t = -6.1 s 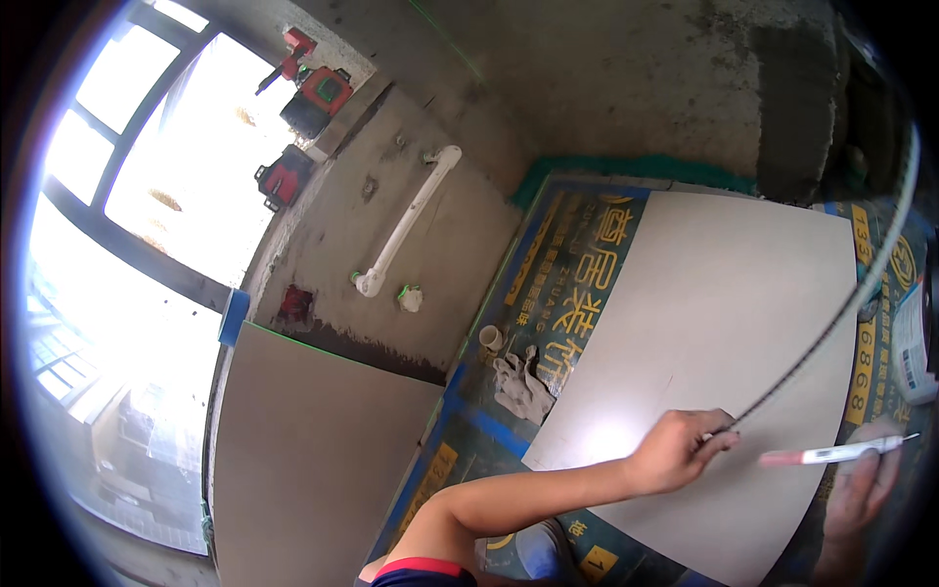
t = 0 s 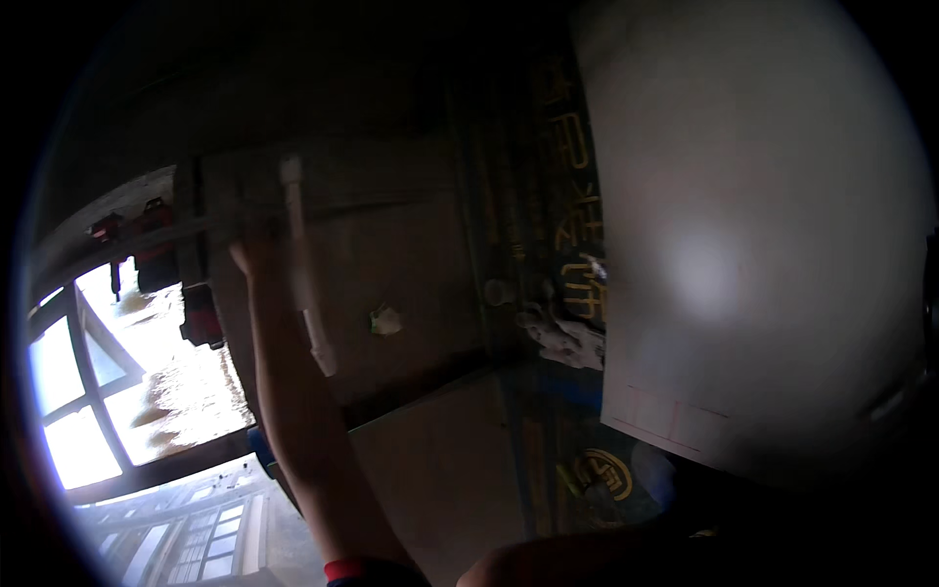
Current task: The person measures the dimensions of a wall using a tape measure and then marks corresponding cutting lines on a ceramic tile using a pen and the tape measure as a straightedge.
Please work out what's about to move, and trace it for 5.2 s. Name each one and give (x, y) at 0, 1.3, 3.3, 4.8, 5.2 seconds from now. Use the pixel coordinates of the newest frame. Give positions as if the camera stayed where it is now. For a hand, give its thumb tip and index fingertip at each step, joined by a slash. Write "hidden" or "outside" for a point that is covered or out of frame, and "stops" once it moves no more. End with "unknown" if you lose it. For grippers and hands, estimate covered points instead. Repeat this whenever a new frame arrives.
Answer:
metal measuring tape: (242, 223) (808, 166) hidden hidden hidden
white marker pen: hidden hidden (740, 116) (643, 160) (651, 155)
left hand: (254, 236)/(247, 232) (916, 381)/(922, 352) (765, 126)/(754, 128) (658, 168)/(652, 153) (664, 177)/(662, 162)

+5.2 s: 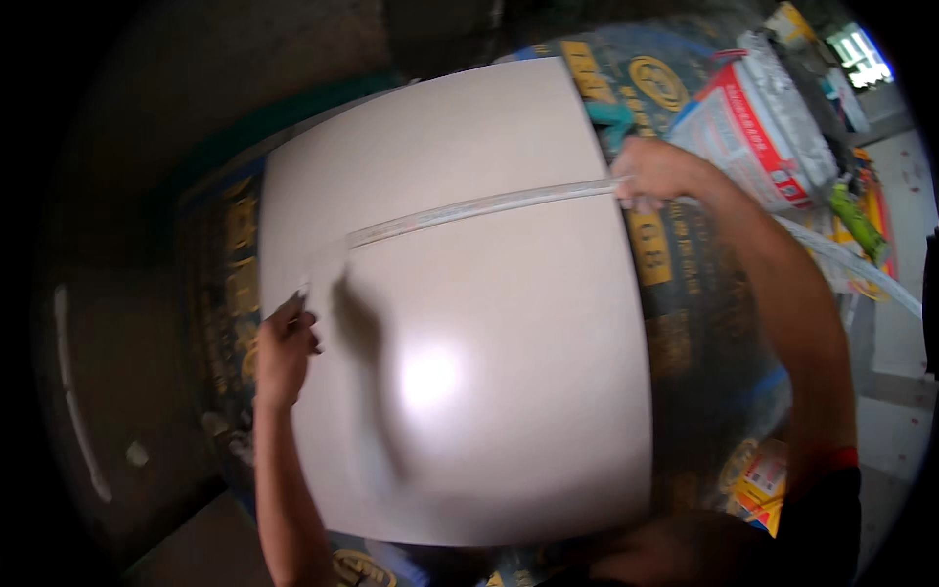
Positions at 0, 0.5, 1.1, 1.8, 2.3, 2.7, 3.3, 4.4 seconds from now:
metal measuring tape: (587, 188) (583, 194) (585, 208) (573, 300) (308, 459) hidden hidden hidden
white marker pen: (302, 298) (345, 274) (350, 288) (297, 443) (321, 513) (155, 515) (186, 509) (301, 428)
left hand: (310, 317)/(314, 302) (339, 285)/(339, 277) (344, 300)/(348, 290) (311, 473)/(304, 469) (331, 537)/(321, 510) (164, 534)/(151, 505) (134, 547)/(122, 522) unknown
right hand: (627, 195)/(629, 201) (633, 193)/(637, 203) (639, 208)/(643, 216) (672, 304)/(684, 298) outside (240, 536)/(191, 504) (205, 551)/(195, 530) (302, 447)/(308, 440)

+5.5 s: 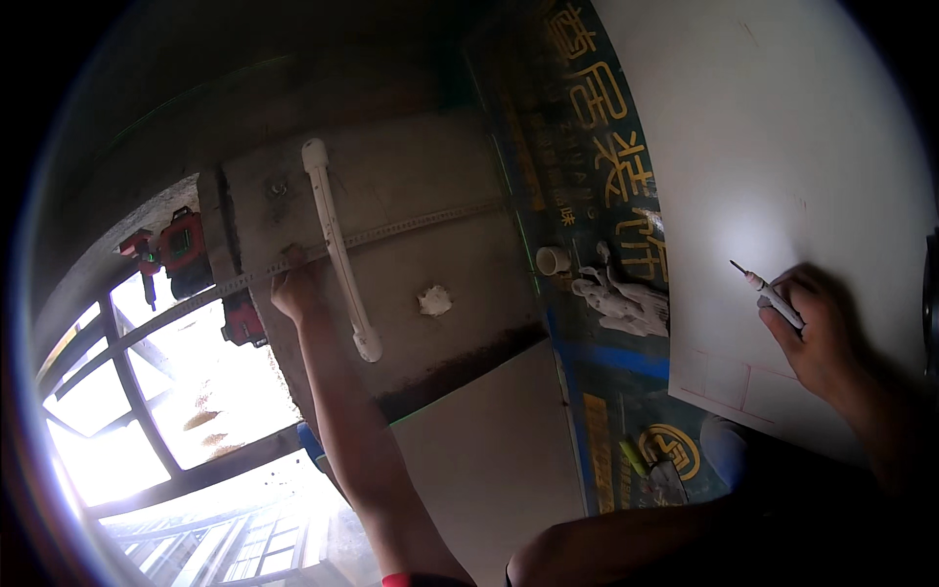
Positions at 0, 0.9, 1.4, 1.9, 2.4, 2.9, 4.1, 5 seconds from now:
metal measuring tape: (279, 269) (292, 264) (291, 264) (292, 263) (296, 269) (299, 265) (292, 273) (258, 232)
left hand: (294, 249)/(294, 252) (320, 248)/(306, 254) (322, 243)/(314, 257) (323, 248)/(309, 258) (322, 246)/(308, 255) (324, 250)/(311, 255) (331, 250)/(323, 260) (314, 226)/(314, 232)

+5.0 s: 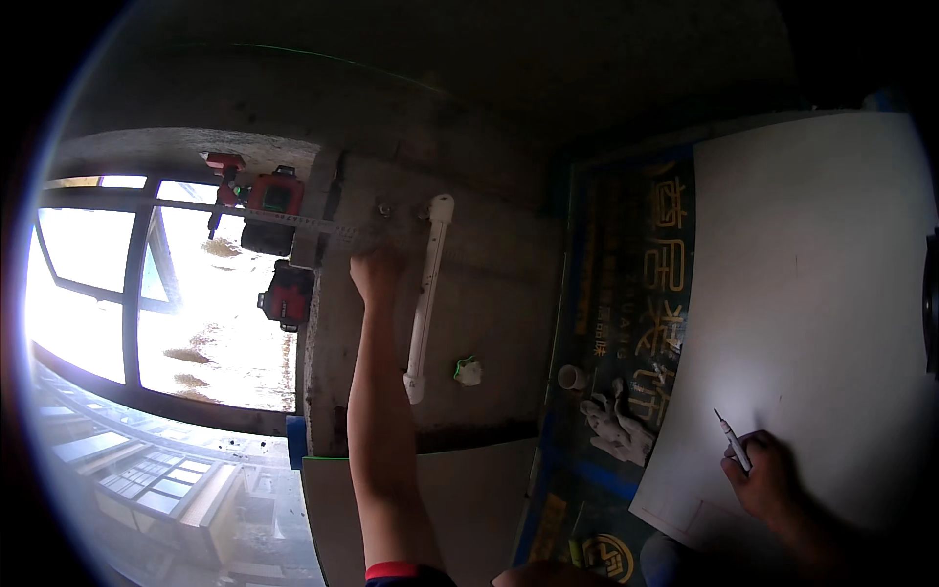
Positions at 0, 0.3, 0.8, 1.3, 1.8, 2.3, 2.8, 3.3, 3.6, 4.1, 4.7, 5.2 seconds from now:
metal measuring tape: (345, 229) (373, 212) (374, 219) (374, 218) (371, 221) (310, 245) (274, 249) (350, 230) (358, 233) (339, 223) (341, 230) (362, 226)
left hand: (397, 253)/(395, 258) (425, 225)/(422, 226) (422, 236)/(414, 235) (415, 230)/(408, 234) (413, 236)/(410, 239) (357, 260)/(353, 260) (362, 263)/(356, 266) (429, 246)/(424, 248) (420, 245)/(418, 250) (408, 217)/(402, 219) (403, 234)/(391, 231) (413, 233)/(409, 230)

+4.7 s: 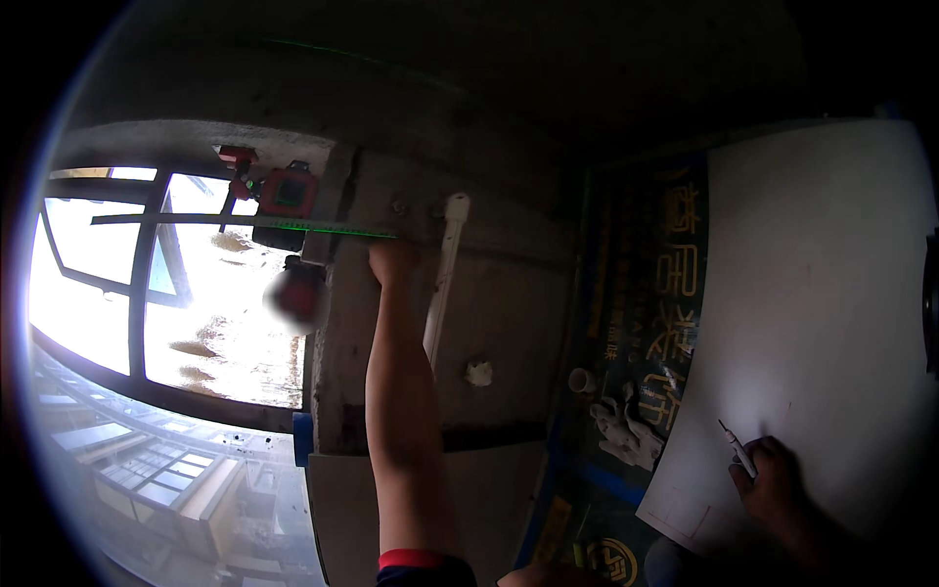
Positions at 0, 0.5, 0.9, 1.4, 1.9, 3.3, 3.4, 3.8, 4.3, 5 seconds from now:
metal measuring tape: (352, 230) (373, 226) (368, 220) (370, 211) (371, 206) (398, 177) (398, 161) (367, 174) (365, 168) (446, 186)
white marker pen: (741, 453) (743, 456) (747, 459) (754, 458) (756, 457) (415, 221) (338, 211) (269, 153) (350, 160) (554, 205)
left hand: (414, 235)/(402, 233) (424, 235)/(420, 232) (418, 235)/(412, 227) (422, 211)/(411, 211) (425, 205)/(412, 201) (455, 212)/(458, 218) (460, 211)/(465, 214) (464, 208)/(468, 209) (456, 208)/(459, 218) (439, 234)/(423, 239)
right hand: (738, 471)/(750, 462) (740, 473)/(753, 463) (744, 470)/(750, 456) (747, 470)/(753, 461) (749, 469)/(756, 460) (430, 199)/(397, 202) (335, 180)/(309, 197) (246, 144)/(249, 141) (240, 2)/(233, 16) (603, 171)/(598, 164)

